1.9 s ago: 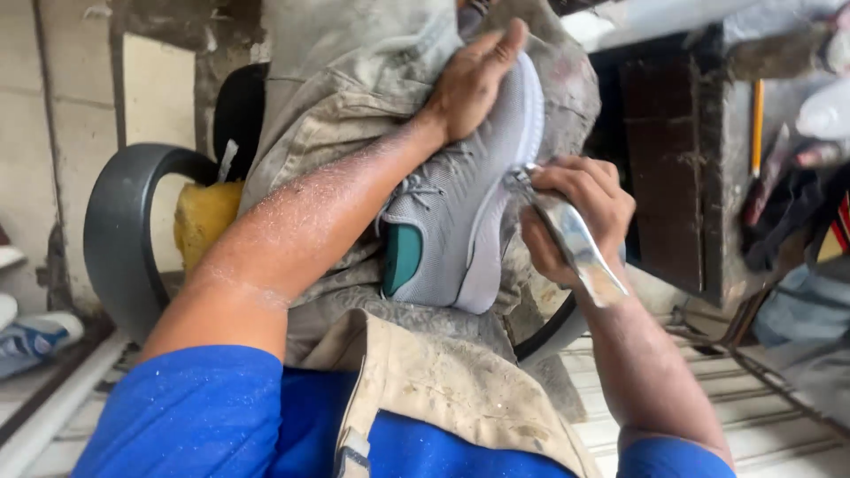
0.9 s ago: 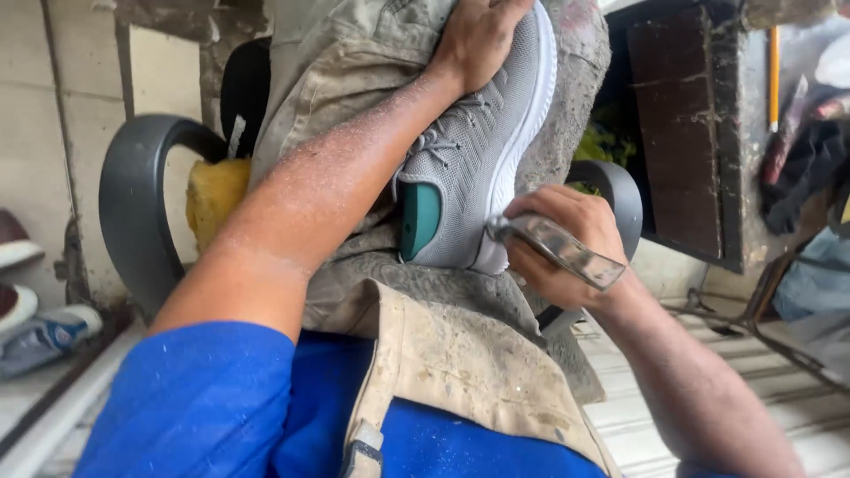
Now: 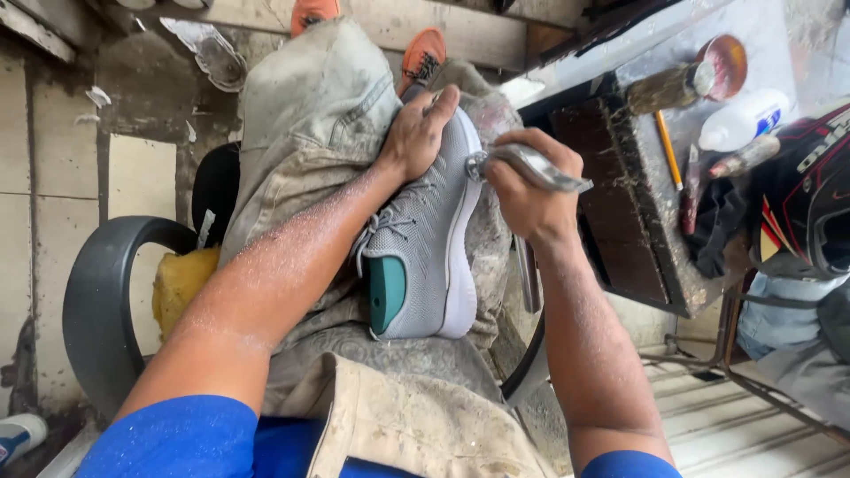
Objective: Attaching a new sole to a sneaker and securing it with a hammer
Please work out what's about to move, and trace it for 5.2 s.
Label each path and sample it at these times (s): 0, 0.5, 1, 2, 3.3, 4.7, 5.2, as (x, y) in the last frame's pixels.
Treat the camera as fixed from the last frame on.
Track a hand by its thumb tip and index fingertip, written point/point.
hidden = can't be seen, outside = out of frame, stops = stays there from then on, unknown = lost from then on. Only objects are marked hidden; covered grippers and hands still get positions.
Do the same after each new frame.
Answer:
gray sneaker with white sole: (428, 236) (401, 236) (582, 197) (441, 171) (418, 188) (469, 176) (429, 224)
steel cobbler's hammer: (529, 193) (518, 134) (721, 294) (603, 290) (548, 240) (561, 317) (604, 334)
left hand: (452, 87)/(450, 95) (434, 114)/(444, 108) (545, 246)/(602, 129) (489, 219)/(545, 195) (431, 248)/(484, 153) (468, 127)/(479, 85) (453, 284)/(491, 140)
right hand: (494, 160)/(492, 143) (515, 120)/(517, 97) (726, 277)/(731, 250) (577, 264)/(573, 240) (507, 217)/(506, 199) (572, 263)/(546, 275) (570, 311)/(621, 287)

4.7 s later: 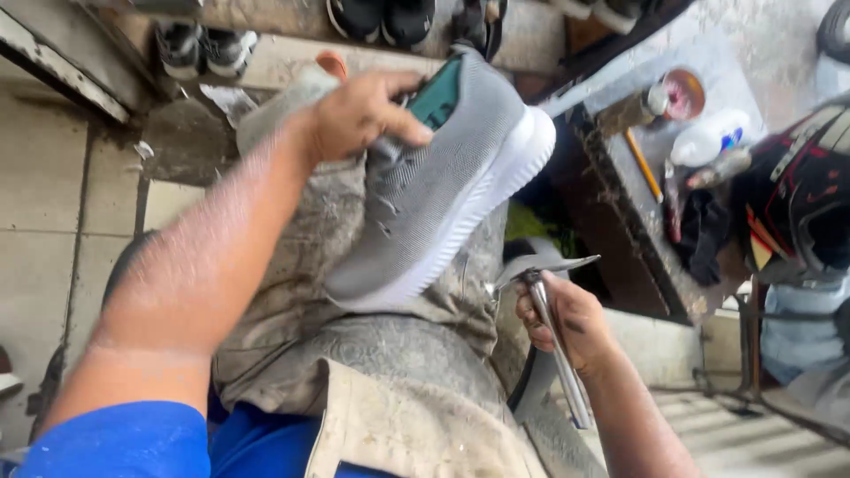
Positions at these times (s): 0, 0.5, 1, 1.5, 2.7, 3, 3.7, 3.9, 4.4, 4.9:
gray sneaker with white sole: (445, 179) (418, 232) (425, 202) (422, 202) (464, 178) (439, 175) (446, 179) (445, 176) (445, 177) (447, 228)
steel cobbler's hammer: (547, 316) (583, 322) (506, 288) (504, 275) (572, 285) (547, 290) (561, 281) (564, 280) (574, 272) (555, 311)
left hand: (439, 136)/(448, 105) (443, 288)/(468, 157) (440, 265)/(460, 141) (437, 251)/(464, 146) (459, 189)/(537, 170) (509, 244)/(547, 162) (505, 235)/(547, 182) (508, 227)/(547, 176) (506, 227)/(540, 181) (475, 285)/(466, 234)
right hand: (552, 263)/(530, 278) (550, 302)/(594, 277) (470, 276)/(481, 259) (457, 251)/(467, 239) (553, 261)/(563, 242) (521, 258)/(531, 249) (536, 252)/(548, 246) (539, 252)/(553, 243) (548, 247)/(560, 237) (521, 300)/(525, 279)

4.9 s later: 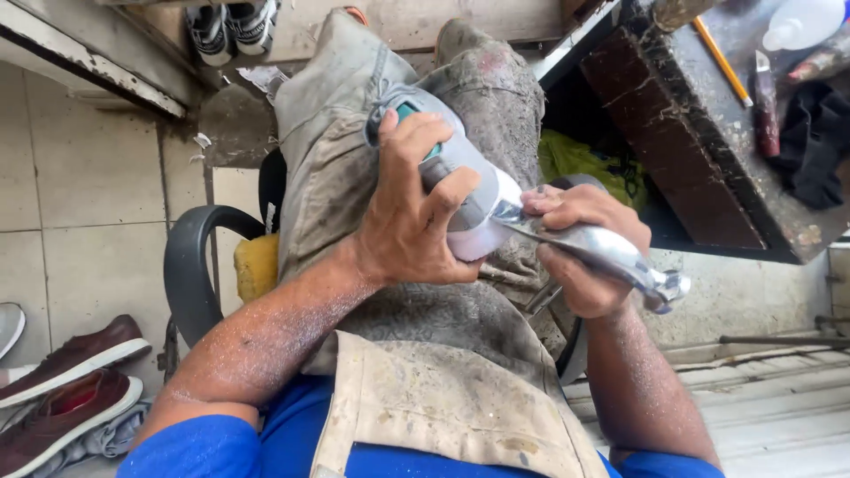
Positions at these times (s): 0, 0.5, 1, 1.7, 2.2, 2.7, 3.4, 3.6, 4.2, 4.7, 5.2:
gray sneaker with white sole: (452, 173) (396, 192) (382, 196) (382, 194) (381, 197) (376, 200) (388, 207) (400, 204) (418, 157) stops
steel cobbler's hammer: (584, 255) (516, 241) (471, 233) (480, 191) (496, 150) (504, 120) (525, 207) (527, 206) (815, 230) (610, 136) (612, 97)
left hand: (492, 233)/(469, 176) (423, 279)/(383, 247) (413, 296)/(348, 248) (401, 303)/(334, 245) (398, 302)/(337, 246) (398, 295)/(339, 244) (439, 195)/(386, 120) (445, 171)/(415, 97) (461, 135)/(464, 85) (457, 137)/(462, 105) (464, 135)/(465, 99)
right hand: (542, 245)/(548, 222) (482, 256)/(477, 228) (436, 241)/(434, 222) (446, 188)/(445, 169) (459, 149)/(459, 132) (463, 115)/(463, 101) (496, 208)/(503, 195) (501, 211)/(513, 188) (727, 199)/(728, 138) (620, 143)/(602, 135) (578, 116)/(558, 127)

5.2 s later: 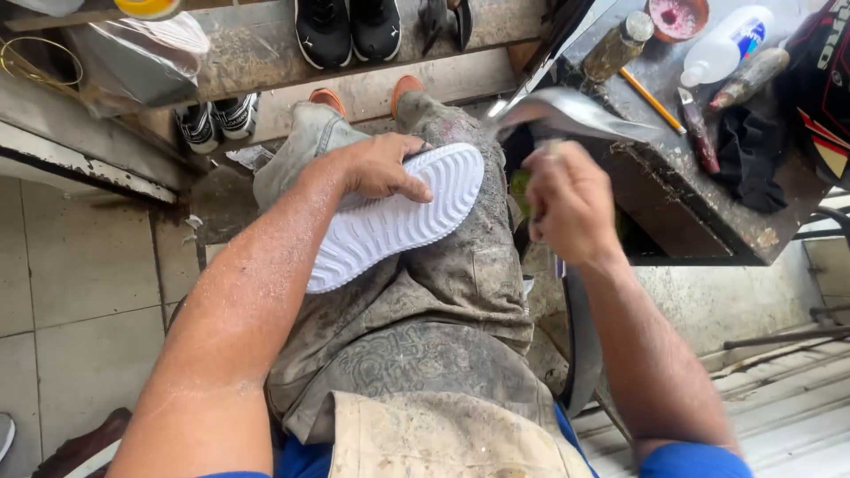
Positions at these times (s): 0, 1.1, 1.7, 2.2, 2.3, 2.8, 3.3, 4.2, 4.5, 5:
gray sneaker with white sole: (394, 216) (381, 195) (385, 181) (386, 178) (389, 175) (371, 203) (373, 213) (382, 188) (370, 170) (377, 157)
steel cobbler's hammer: (555, 146) (483, 151) (510, 221) (572, 155) (549, 175) (481, 194) (458, 209) (577, 172) (541, 145) (456, 201)
left hand: (434, 190)/(432, 159) (375, 180)/(369, 166) (368, 175)/(376, 152) (363, 194)/(376, 156) (370, 193)/(381, 158) (330, 201)/(331, 164) (337, 232)/(349, 214) (332, 211)/(355, 150) (354, 220)/(369, 108) (338, 202)/(373, 115)
right hand: (529, 165)/(515, 175) (478, 176)/(486, 169) (536, 234)/(524, 254) (527, 177)/(534, 185) (546, 185)/(538, 182) (470, 217)/(485, 216) (452, 230)/(476, 243) (500, 192)/(505, 197) (481, 195)/(486, 203) (469, 213)/(452, 190)

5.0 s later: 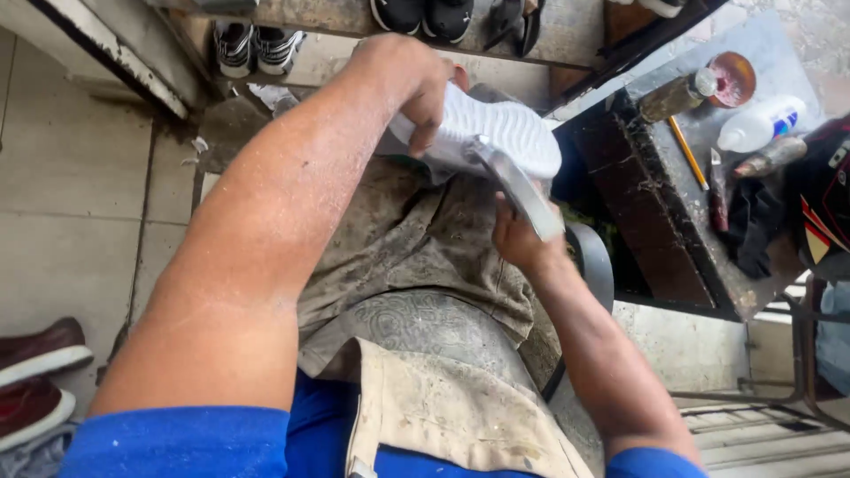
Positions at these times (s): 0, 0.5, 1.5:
gray sneaker with white sole: (458, 130) (452, 140) (446, 169)
steel cobbler's hammer: (515, 193) (619, 144) (512, 110)
left hand: (415, 161)/(461, 91) (422, 183)/(444, 99) (427, 204)/(411, 93)
right hand: (524, 207)/(514, 181) (550, 176)/(550, 187) (523, 136)/(515, 159)

